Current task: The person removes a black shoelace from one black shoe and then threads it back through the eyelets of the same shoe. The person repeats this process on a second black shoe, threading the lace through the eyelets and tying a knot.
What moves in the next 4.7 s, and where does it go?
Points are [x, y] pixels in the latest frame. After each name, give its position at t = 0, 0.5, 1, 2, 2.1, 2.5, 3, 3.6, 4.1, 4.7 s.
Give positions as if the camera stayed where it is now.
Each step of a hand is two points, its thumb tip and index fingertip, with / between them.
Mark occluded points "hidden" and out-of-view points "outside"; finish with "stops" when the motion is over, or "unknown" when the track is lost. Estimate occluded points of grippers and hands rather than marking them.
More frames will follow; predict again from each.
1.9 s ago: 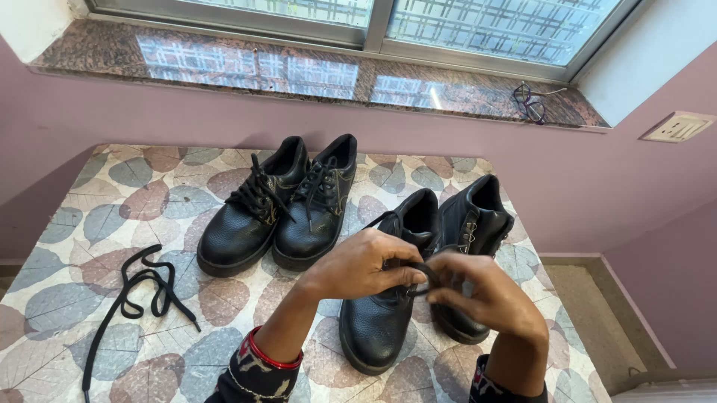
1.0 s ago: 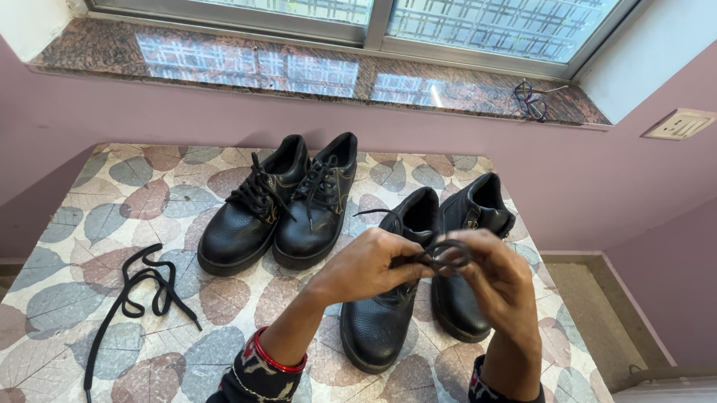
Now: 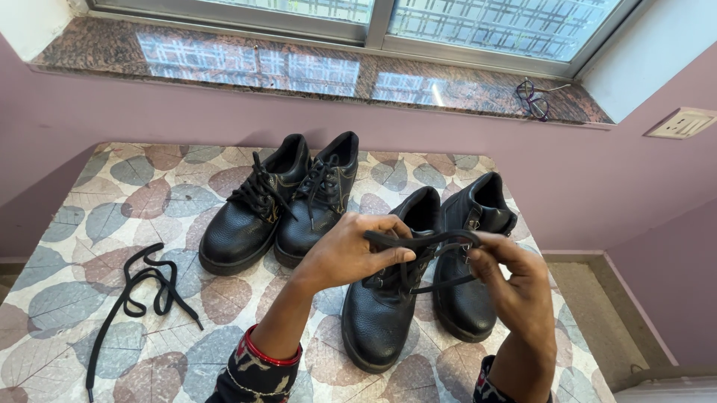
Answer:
black boot lace: [417, 244] [419, 253] [401, 246] [390, 275] [390, 275] [389, 272] [386, 272] stops
left hand: [410, 256]/[408, 242] [436, 281]/[442, 269] [412, 254]/[411, 246] [377, 300]/[364, 270] [377, 300]/[366, 269] [365, 273]/[364, 269] [361, 269]/[361, 268] [368, 280]/[362, 267] [360, 268]/[360, 267] [359, 269]/[362, 266]
right hand: [471, 255]/[465, 241] [447, 262]/[445, 246] [424, 284]/[417, 278] [411, 278]/[402, 267] [414, 276]/[405, 266] [432, 267]/[422, 255] [419, 273]/[412, 262] [393, 284]/[393, 276] [403, 286]/[396, 268] [431, 279]/[429, 274]

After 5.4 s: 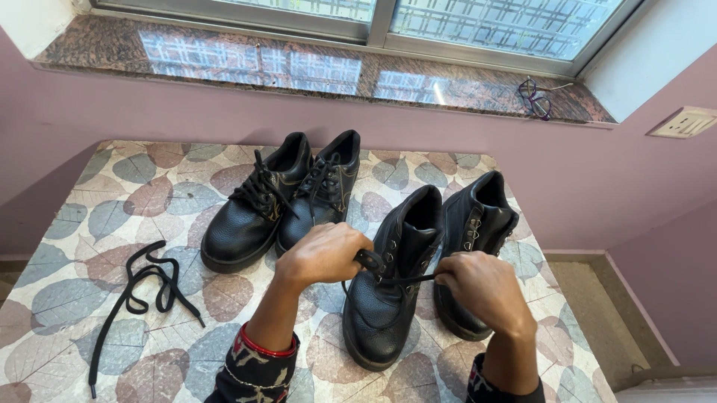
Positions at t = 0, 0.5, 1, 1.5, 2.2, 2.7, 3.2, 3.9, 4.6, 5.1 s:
black ankle boot with red tag: [390, 284] [390, 284] [390, 283] [391, 284] [405, 284] [519, 288] [519, 288] [519, 288] [421, 255] [396, 238]
black boot lace: [379, 269] [385, 258] [383, 249] [377, 261] [389, 238] [371, 253] [320, 231] [303, 246] [128, 304] [128, 304]
left hand: [352, 262]/[360, 262] [376, 259]/[386, 251] [372, 250]/[379, 238] [369, 268]/[376, 253] [390, 254]/[410, 194] [363, 253]/[396, 197] [313, 233]/[327, 198] [308, 228]/[304, 195] [378, 331]/[380, 248] [395, 320]/[377, 239]
right hand: [440, 273]/[440, 273] [396, 292]/[401, 275] [402, 278]/[401, 271] [384, 330]/[390, 312] [402, 258]/[417, 212] [384, 256]/[384, 227] [329, 244]/[321, 216] [317, 257]/[313, 234] [393, 287]/[395, 247] [390, 266]/[388, 234]

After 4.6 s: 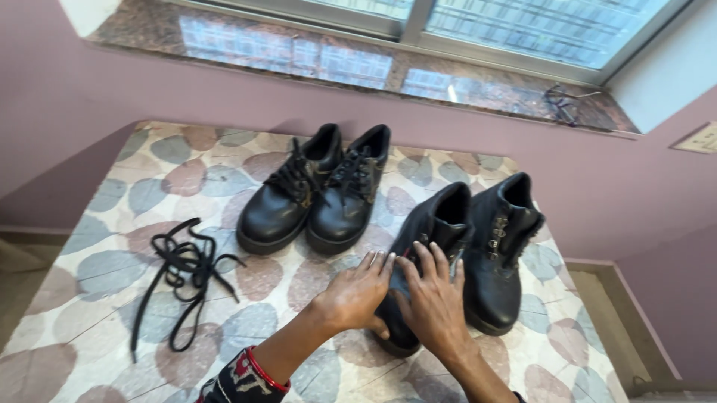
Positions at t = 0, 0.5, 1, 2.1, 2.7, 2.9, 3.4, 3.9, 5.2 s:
black ankle boot with red tag: [426, 263] [402, 245] [407, 244] [432, 240] stops
black ankle boot: [500, 253] [500, 253] [473, 251] [500, 276] stops
black low-cut shoe: [348, 191] [348, 191] [348, 191] [337, 205] [343, 269] [343, 277] [346, 283] [348, 299] [349, 298]
black shoelace: [351, 172] [351, 172] [351, 172] [351, 172] [351, 172] [351, 172] [349, 256] [347, 270] [352, 277]
left hand: [382, 337]/[386, 255] [399, 327]/[383, 246] [403, 326]/[392, 245] [356, 210]/[341, 161] [344, 278]/[346, 220] [344, 279]/[346, 236] [342, 248]/[349, 231] [340, 263]/[349, 241] [347, 260]/[343, 252]
right hand: [398, 293]/[400, 255] [396, 273]/[395, 242] [447, 274]/[451, 235] [373, 273]/[380, 241] [370, 255]/[373, 220] [372, 256]/[368, 227] [367, 260]/[360, 229] [362, 279]/[349, 265] [393, 264]/[391, 257]

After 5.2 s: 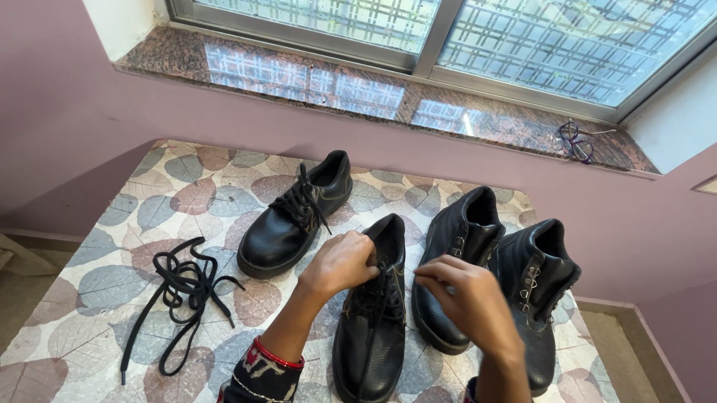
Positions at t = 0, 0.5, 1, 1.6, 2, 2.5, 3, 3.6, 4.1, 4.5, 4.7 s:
left hand: [372, 273]/[368, 265] [372, 273]/[371, 264] [367, 274]/[369, 267] [369, 294]/[345, 298] [367, 284]/[360, 276] [362, 281]/[368, 275] [375, 283]/[382, 265] [376, 287]/[376, 272] stops
right hand: [420, 282]/[418, 274] [390, 282]/[391, 269] [395, 288]/[392, 269] [468, 302]/[460, 310] [402, 290]/[400, 282] [399, 295]/[400, 286] [403, 302]/[395, 292] [383, 294]/[383, 281] [386, 289]/[385, 261] [417, 263]/[422, 263] [412, 270]/[416, 245]

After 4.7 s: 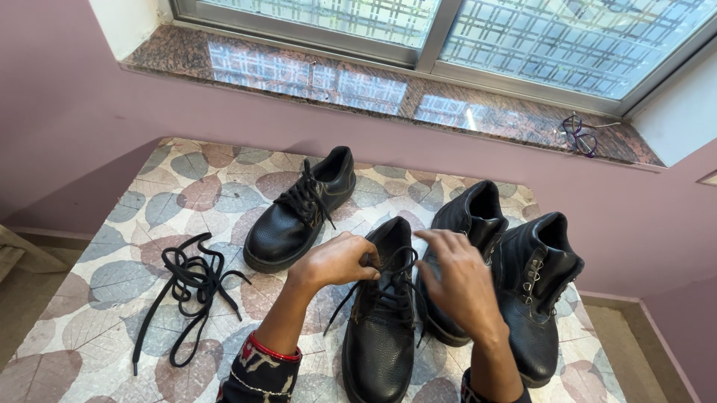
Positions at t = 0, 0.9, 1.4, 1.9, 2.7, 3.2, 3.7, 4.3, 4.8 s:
left hand: [375, 277]/[374, 265] [375, 278]/[372, 267] [389, 288]/[383, 270] [399, 264]/[390, 256] [384, 290]/[383, 280] [386, 286]/[394, 263] [382, 270]/[390, 246] [402, 270]/[395, 263] [373, 222]/[385, 204]
right hand: [414, 265]/[418, 240] [447, 241]/[438, 241] [471, 282]/[457, 284] [442, 240]/[472, 203] [414, 280]/[413, 277] [411, 279]/[406, 262] [402, 289]/[411, 269] [400, 291]/[415, 268] [404, 291]/[416, 271]

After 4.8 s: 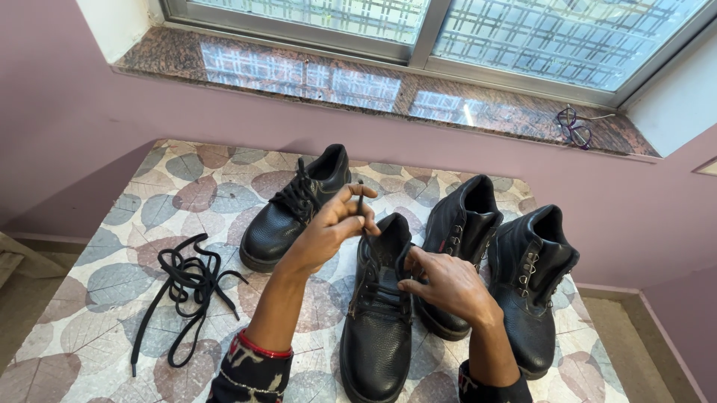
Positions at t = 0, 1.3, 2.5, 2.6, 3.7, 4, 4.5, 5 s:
black shoelace: [379, 280] [388, 296] [411, 282] [407, 273] [375, 296] [378, 300] [384, 297] [391, 298]
left hand: [367, 218]/[379, 199] [391, 297]/[395, 264] [386, 271]/[386, 261] [382, 267]/[379, 258] [366, 291]/[367, 282] [367, 290]/[372, 282] [374, 284]/[368, 274] [372, 283]/[367, 273]
right hand: [400, 287]/[412, 267] [400, 288]/[398, 270] [480, 293]/[484, 277] [498, 290]/[498, 278] [386, 303]/[387, 292] [401, 299]/[398, 290] [414, 307]/[408, 298] [435, 318]/[433, 312]

